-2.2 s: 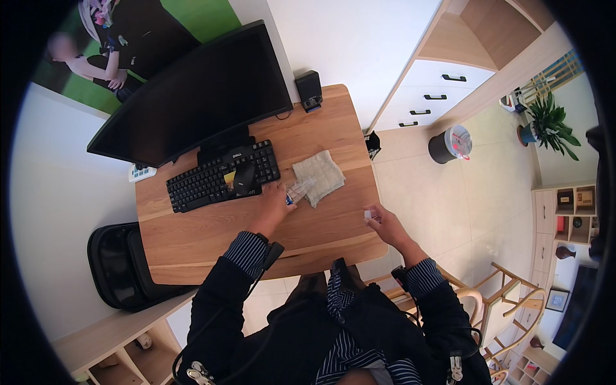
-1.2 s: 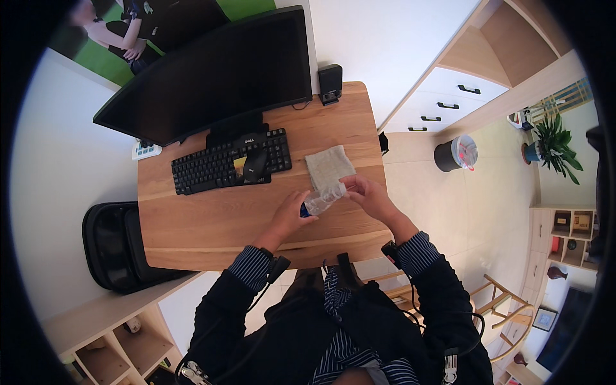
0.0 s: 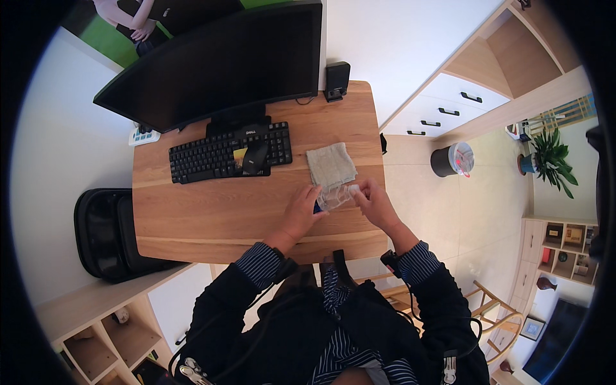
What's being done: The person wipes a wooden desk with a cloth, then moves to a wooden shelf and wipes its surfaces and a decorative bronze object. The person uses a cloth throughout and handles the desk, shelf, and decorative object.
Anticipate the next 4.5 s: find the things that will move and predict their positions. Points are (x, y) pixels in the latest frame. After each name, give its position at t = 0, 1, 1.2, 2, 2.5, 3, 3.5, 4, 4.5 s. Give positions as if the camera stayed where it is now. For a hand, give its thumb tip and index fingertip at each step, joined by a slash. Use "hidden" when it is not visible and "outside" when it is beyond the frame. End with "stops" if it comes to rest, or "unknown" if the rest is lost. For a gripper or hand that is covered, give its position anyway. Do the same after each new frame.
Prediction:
clear plastic water bottle with blue label: (333, 197) (338, 191) (349, 177) (370, 83) (359, 78) stops
white bottle cap: (354, 191) (357, 175) (373, 160) (379, 69) (365, 64) stops
beige cleaning cloth: (331, 165) (331, 165) (331, 165) (331, 165) (331, 165) (331, 165) (322, 172) (324, 173) (329, 182)
left hand: (325, 215)/(320, 187) (338, 211)/(326, 181) (329, 210)/(316, 183) (262, 229)/(249, 209) (261, 231)/(246, 210) (262, 230)/(248, 209) (263, 229)/(249, 207) (268, 218)/(259, 206) (315, 202)/(309, 198)
right hand: (351, 194)/(358, 189) (353, 186)/(354, 168) (371, 170)/(372, 154) (375, 76)/(380, 65) (362, 72)/(368, 58) (346, 147)/(348, 142) (334, 160)/(335, 147) (346, 168)/(353, 162) (349, 192)/(356, 189)

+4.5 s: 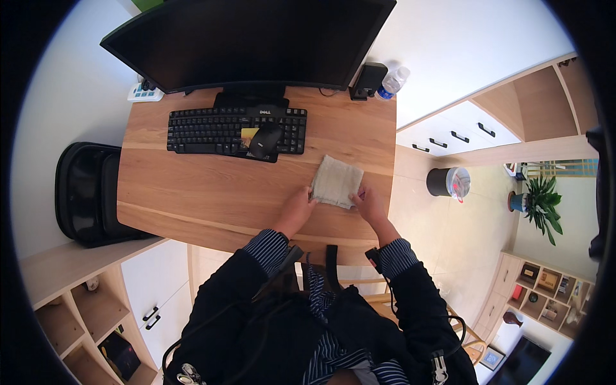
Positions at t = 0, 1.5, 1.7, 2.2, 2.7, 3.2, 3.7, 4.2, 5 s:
beige cleaning cloth: (337, 182) (333, 207) (331, 207) (326, 204) (331, 212) (333, 218) (327, 220) (327, 215) (331, 209)
left hand: (315, 199)/(310, 193) (321, 211)/(320, 207) (319, 211)/(316, 202) (324, 213)/(324, 206) (314, 215)/(317, 206) (317, 219)/(323, 207) (302, 222)/(308, 210) (286, 222)/(289, 209) (291, 209)/(289, 212)
right hand: (351, 195)/(358, 193) (347, 199)/(350, 193) (344, 202)/(347, 194) (329, 205)/(333, 198) (343, 209)/(346, 202) (357, 205)/(346, 206) (339, 214)/(322, 210) (354, 204)/(354, 201) (366, 206)/(364, 199)

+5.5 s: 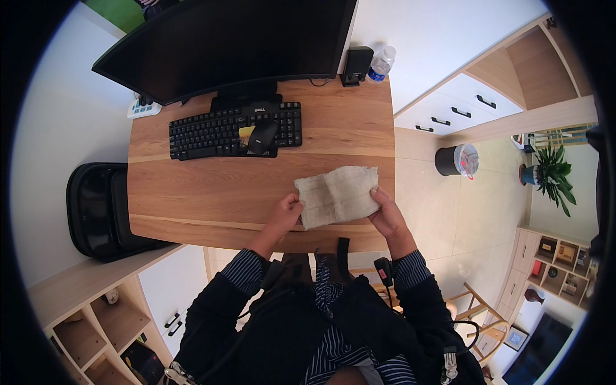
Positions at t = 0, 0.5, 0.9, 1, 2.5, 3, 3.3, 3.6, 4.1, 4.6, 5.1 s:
beige cleaning cloth: (337, 196) (337, 197) (336, 195) (335, 195) (325, 173) (326, 169) (317, 203) (360, 167) (325, 212) (297, 210) (366, 115)
left hand: (303, 202)/(304, 203) (308, 205)/(311, 204) (310, 204)/(316, 195) (309, 203)/(315, 194) (284, 179)/(281, 172) (230, 200)/(222, 188) (225, 204)/(216, 192) (223, 202)/(217, 191) stops
right hand: (373, 190)/(363, 181) (369, 189)/(358, 180) (366, 191)/(357, 183) (365, 191)/(356, 184) (359, 164)/(363, 158) (325, 180)/(325, 158) (315, 223)/(308, 202) (353, 176)/(354, 155) (317, 227)/(312, 207) (290, 232)/(281, 211) (353, 122)/(357, 104)

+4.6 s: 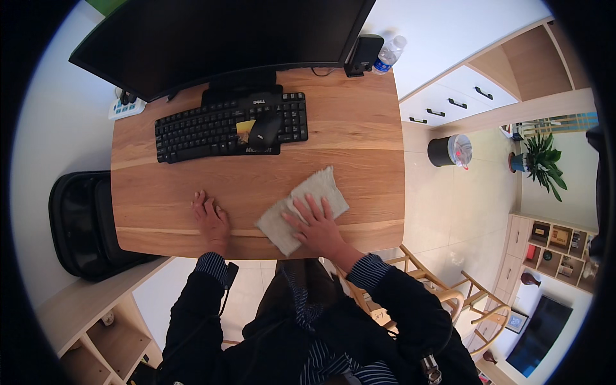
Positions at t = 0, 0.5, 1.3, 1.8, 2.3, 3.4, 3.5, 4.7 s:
beige cleaning cloth: (302, 211) (369, 107) (355, 117) (383, 108) (373, 186) (236, 197) (235, 202) (371, 228)
left hand: (218, 208)/(211, 198) (216, 210)/(210, 200) (215, 209)/(211, 200) (215, 211)/(210, 201) (218, 206)/(212, 197) (193, 211)/(186, 198) (184, 217)/(177, 203) (177, 242)/(167, 222)
right hand: (296, 235)/(286, 213) (356, 115)/(360, 96) (337, 126)/(343, 106) (371, 116)/(376, 98) (360, 198)/(364, 175) (233, 210)/(230, 188) (229, 220)/(225, 199) (349, 233)/(364, 217)

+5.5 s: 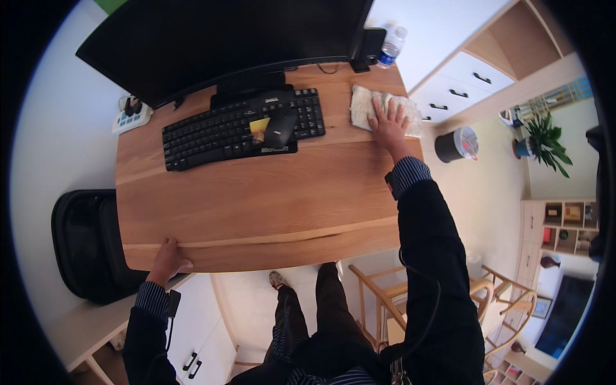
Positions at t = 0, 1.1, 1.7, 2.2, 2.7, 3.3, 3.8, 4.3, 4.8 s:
beige cleaning cloth: (384, 112) (282, 191) (362, 105) (302, 186) (280, 183) (201, 190) (347, 178) (214, 230) (327, 236)
left hand: (190, 267)/(177, 240) (193, 265)/(178, 240) (194, 267)/(180, 244) (199, 263)/(185, 240) (204, 259)/(189, 239) (207, 258)/(192, 234) (205, 262)/(188, 240) (175, 252)/(169, 248) (156, 262)/(145, 249)
right hand: (370, 119)/(376, 101) (271, 214)/(263, 189) (342, 116)/(339, 97) (280, 202)/(279, 176) (265, 203)/(262, 177) (190, 211)/(186, 185) (327, 192)/(332, 169) (206, 256)/(196, 233) (313, 258)/(307, 234)

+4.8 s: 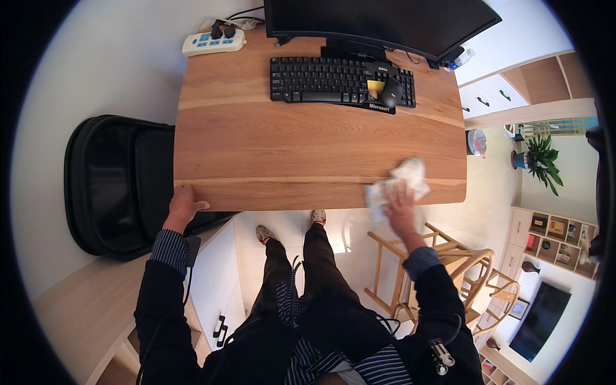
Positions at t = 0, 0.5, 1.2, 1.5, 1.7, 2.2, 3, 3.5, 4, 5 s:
beige cleaning cloth: (398, 189) (255, 180) (344, 151) (252, 122) (247, 116) (261, 153) (251, 116) (402, 136) (343, 130) (343, 130)
right hand: (380, 209)/(382, 186) (252, 218)/(238, 197) (324, 169)/(331, 145) (240, 143)/(239, 117) (238, 134)/(235, 110) (261, 179)/(250, 154) (245, 146)/(240, 118) (379, 137)/(395, 125) (386, 121)/(386, 121) (343, 117)/(341, 104)

